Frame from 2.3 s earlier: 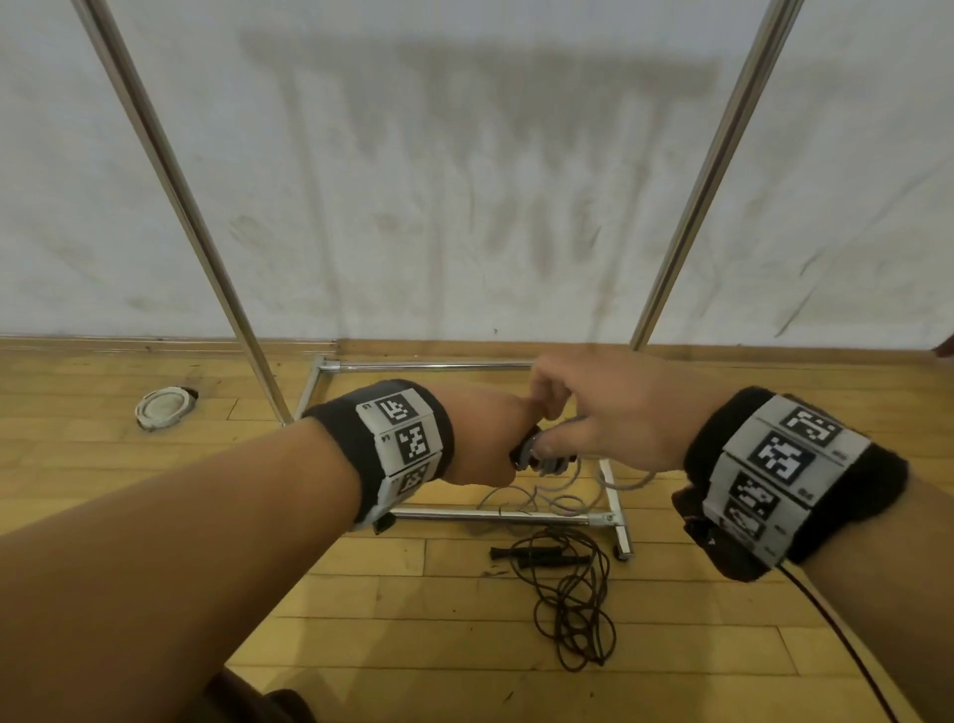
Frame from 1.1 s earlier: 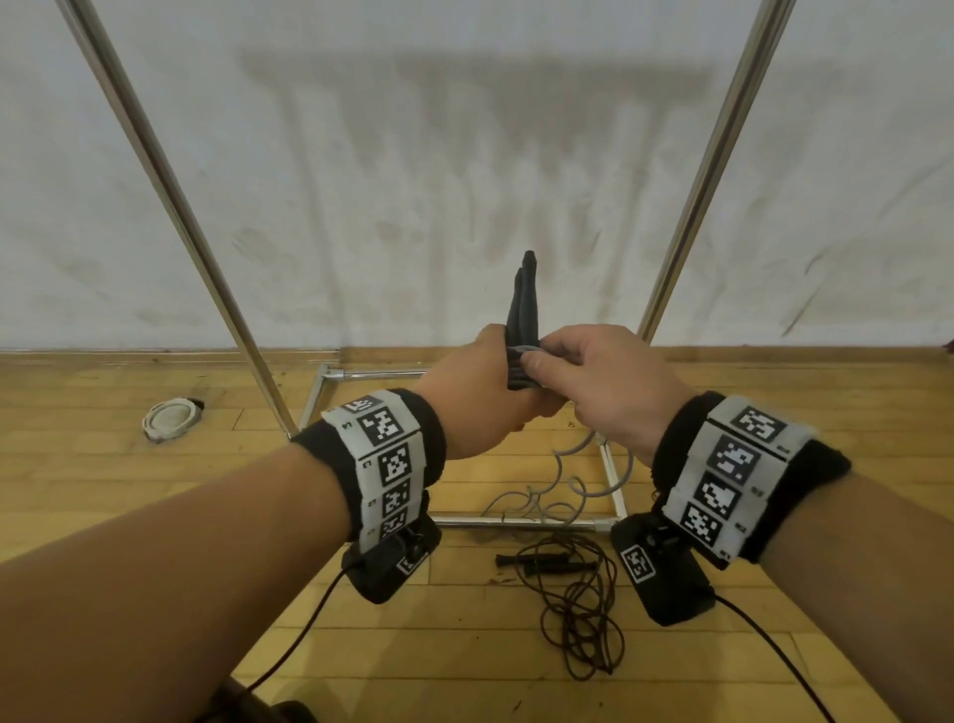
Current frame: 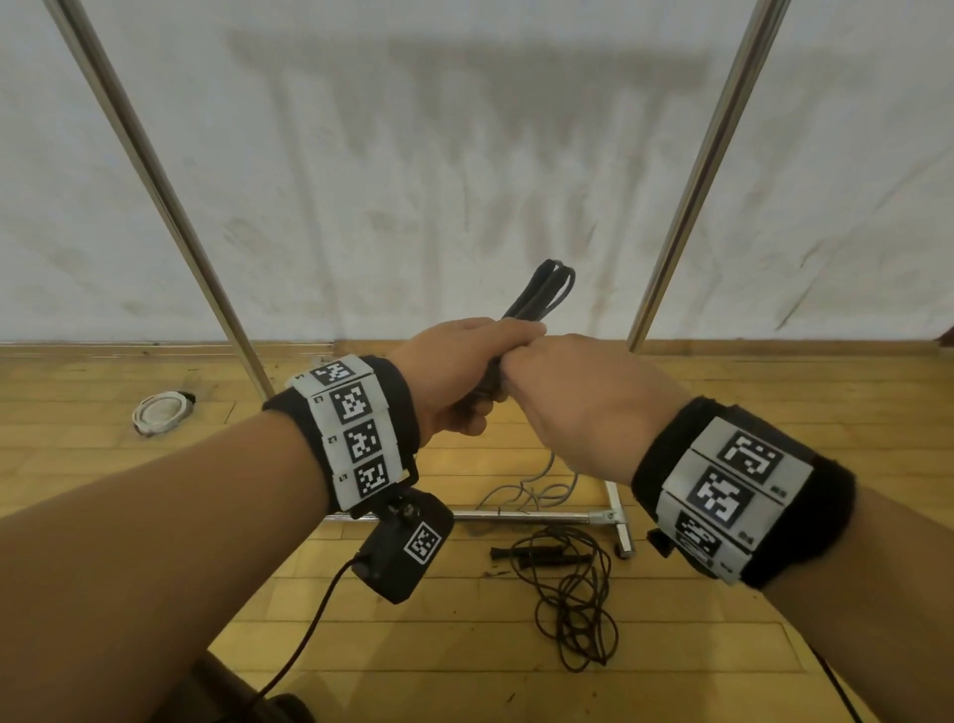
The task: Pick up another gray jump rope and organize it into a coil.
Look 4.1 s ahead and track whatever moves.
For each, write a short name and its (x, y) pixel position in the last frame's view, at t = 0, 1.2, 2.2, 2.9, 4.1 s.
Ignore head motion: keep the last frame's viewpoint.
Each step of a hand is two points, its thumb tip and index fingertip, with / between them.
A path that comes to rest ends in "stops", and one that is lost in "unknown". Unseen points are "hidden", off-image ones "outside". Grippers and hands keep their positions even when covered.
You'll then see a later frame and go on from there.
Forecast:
gray jump rope with black handles: (511, 331) (474, 294) (563, 483) (513, 336) (526, 337)
left hand: (541, 329)/(532, 358) (497, 264)/(479, 304) (539, 515)/(543, 481) (519, 363)/(507, 364) (534, 363)/(520, 367)
right hand: (526, 386)/(505, 385) (558, 422)/(546, 371) (543, 399)/(567, 413) (545, 334)/(564, 412) (552, 287)/(548, 295)

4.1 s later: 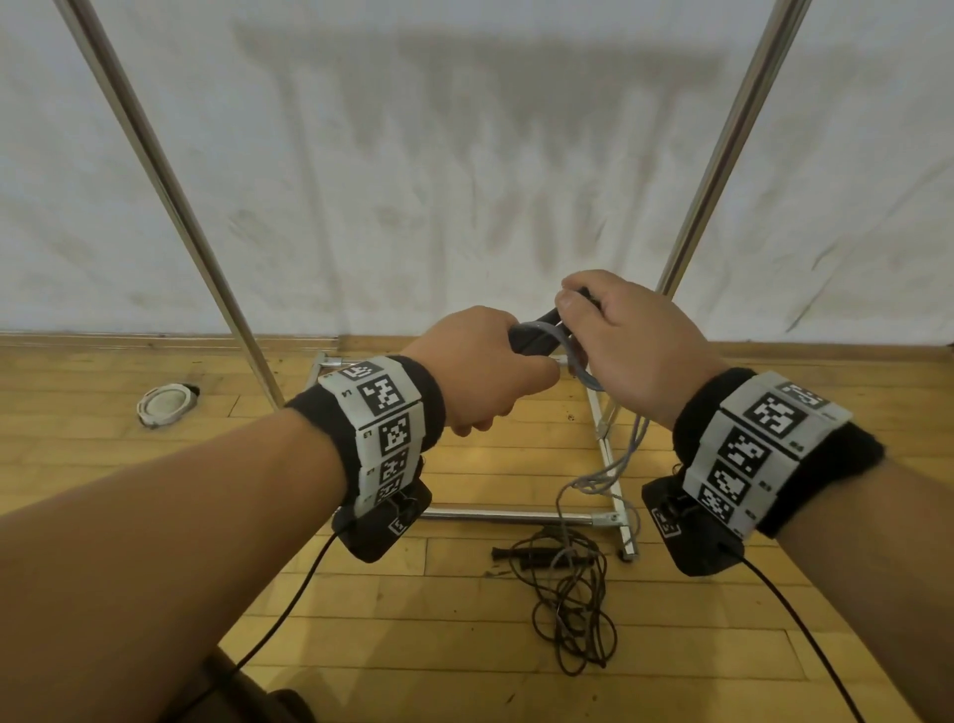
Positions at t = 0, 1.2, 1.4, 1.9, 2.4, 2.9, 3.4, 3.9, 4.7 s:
gray jump rope with black handles: (534, 337) (488, 305) (505, 303) (525, 298) (580, 406) (540, 457) (503, 342) (490, 387) (522, 329)
left hand: (541, 364)/(526, 368) (520, 280)/(499, 313) (538, 281)/(521, 328) (561, 271)/(608, 292) (563, 446)/(607, 361) (520, 483)/(527, 451) (505, 375)/(499, 369) (477, 416)/(473, 409) (535, 359)/(522, 351)
right hand: (562, 287)/(557, 295) (544, 340)/(557, 366) (551, 342)/(576, 378) (556, 332)/(596, 380) (578, 347)/(574, 336) (532, 373)/(523, 377) (563, 373)/(575, 395) (610, 447)/(630, 422) (551, 312)/(538, 367)

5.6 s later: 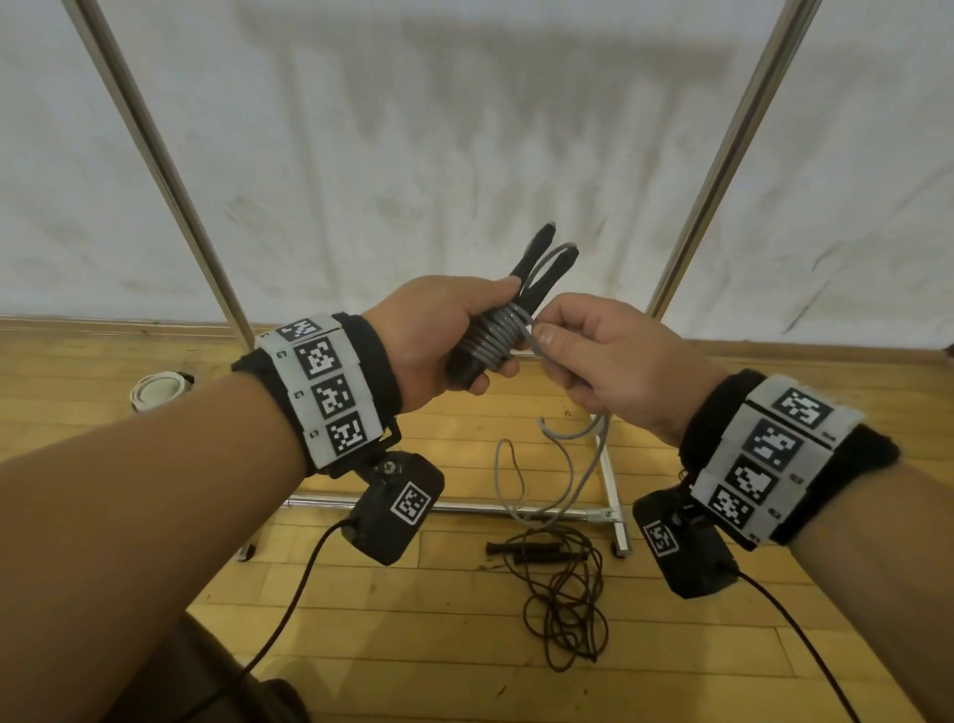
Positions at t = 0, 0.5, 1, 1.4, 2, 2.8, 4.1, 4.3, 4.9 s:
gray jump rope with black handles: (507, 321) (511, 332) (499, 300) (523, 357) (506, 327) (503, 308) (470, 349) (477, 342) (500, 352)
left hand: (513, 287)/(524, 319) (558, 306)/(540, 327) (549, 264)/(525, 300) (573, 325)/(546, 384) (552, 299)/(522, 318) (517, 243)/(535, 298) (528, 314)/(502, 356) (513, 297)/(505, 346) (533, 325)/(526, 348)
right hand: (542, 333)/(537, 354) (534, 343)/(529, 373) (565, 332)/(544, 356) (564, 359)/(559, 367) (563, 345)/(573, 371) (562, 324)/(557, 356) (553, 351)/(568, 376) (554, 354)/(570, 370) (539, 339)/(527, 378)

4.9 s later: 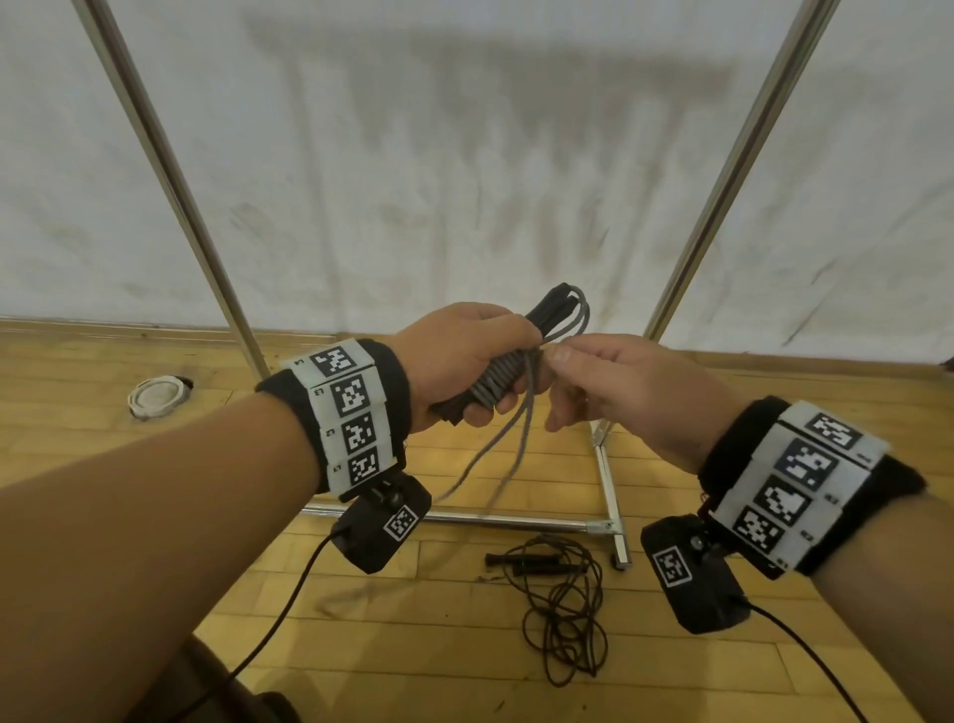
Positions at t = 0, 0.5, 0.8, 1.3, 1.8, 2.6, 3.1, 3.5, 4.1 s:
gray jump rope with black handles: (507, 365) (514, 362) (519, 366) (511, 369) (497, 333) (517, 407) (501, 373) (505, 368) (512, 377)
left hand: (540, 339)/(533, 361) (544, 331)/(521, 339) (555, 338)/(529, 343) (520, 328)/(532, 354) (511, 295)/(516, 325) (531, 437)/(525, 425) (537, 338)/(527, 362) (524, 323)/(528, 357) (569, 335)/(548, 374)
right hand: (546, 354)/(533, 391) (531, 372)/(531, 412) (544, 367)/(558, 414) (547, 364)/(559, 410) (563, 380)/(573, 418) (554, 379)/(546, 393) (544, 369)/(536, 389) (547, 382)/(547, 392) (557, 393)/(549, 411)

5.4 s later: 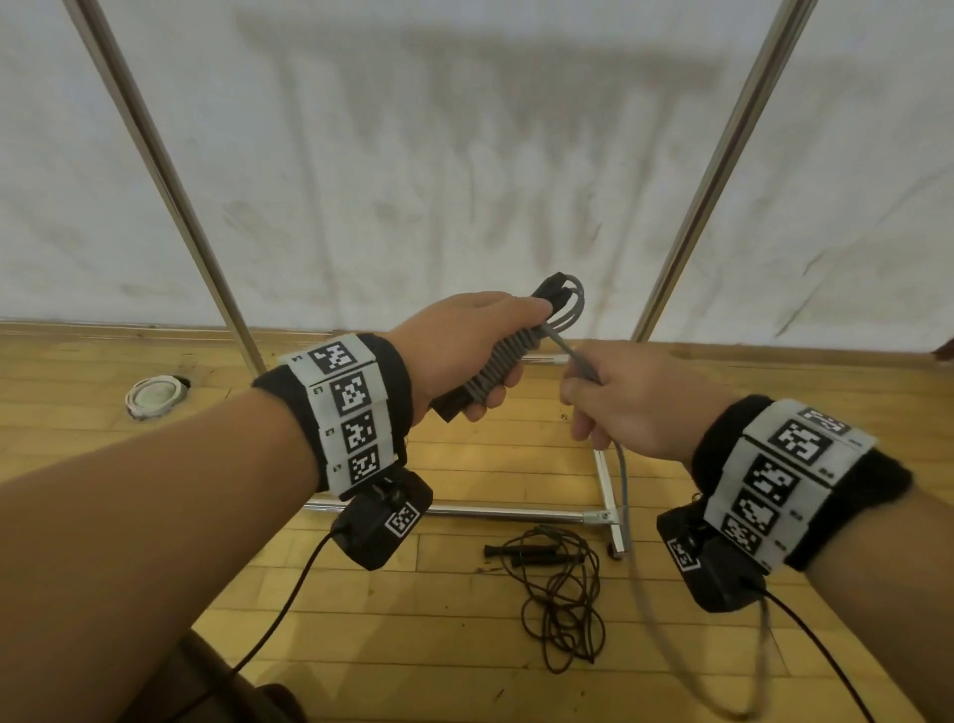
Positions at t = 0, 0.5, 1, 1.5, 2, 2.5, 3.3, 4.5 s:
gray jump rope with black handles: (504, 355) (499, 356) (517, 386) (530, 421) (482, 362) (502, 358) (524, 445) (493, 368)
left hand: (545, 305)/(537, 340) (536, 311)/(529, 344) (565, 356)/(552, 392) (538, 441)/(542, 425) (523, 324)/(515, 330) (537, 300)/(532, 330) (588, 442)/(569, 435) (549, 306)/(549, 358)
right hand: (559, 377)/(560, 398) (534, 380)/(527, 368) (540, 400)/(526, 415) (550, 384)/(562, 398) (553, 349)/(561, 373) (554, 355)/(557, 369) (559, 407)/(559, 411) (559, 357)/(569, 395)

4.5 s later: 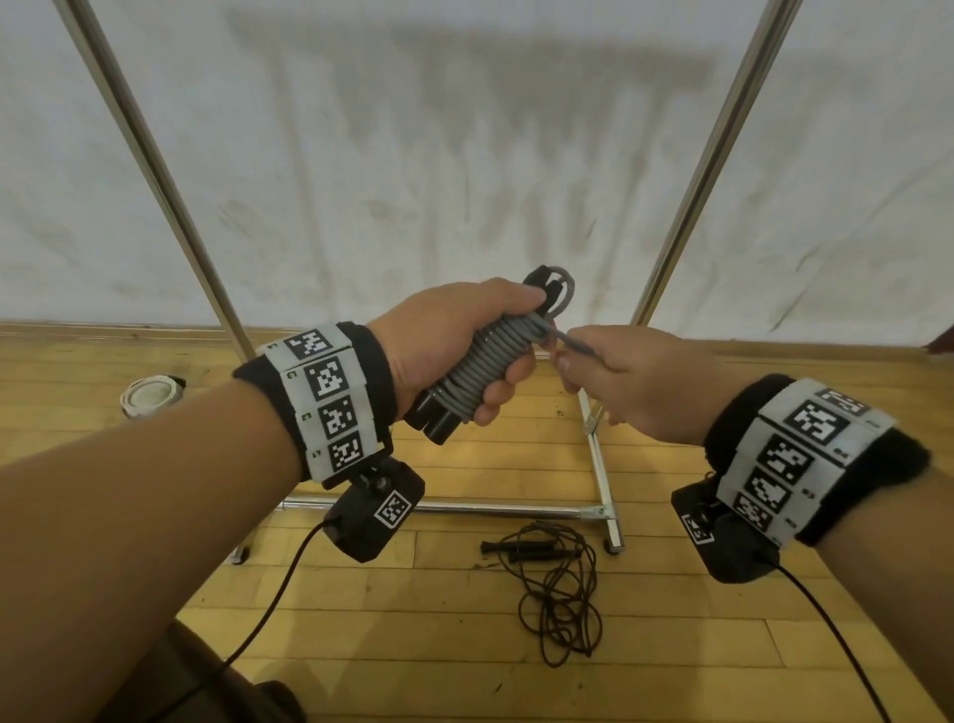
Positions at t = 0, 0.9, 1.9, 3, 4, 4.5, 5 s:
gray jump rope with black handles: (487, 362) (497, 446) (487, 392) (465, 348) (498, 339) (501, 334) (493, 339)
left hand: (542, 300)/(543, 352) (565, 419)/(541, 434) (541, 351)/(536, 353) (521, 316)/(518, 319) (539, 250)/(542, 314) stops
right hand: (553, 351)/(563, 389) (568, 370)/(524, 369) (585, 297)/(557, 301) (522, 292)/(527, 258) (560, 273)/(536, 264) (568, 268)/(541, 256) (557, 270)/(533, 238)

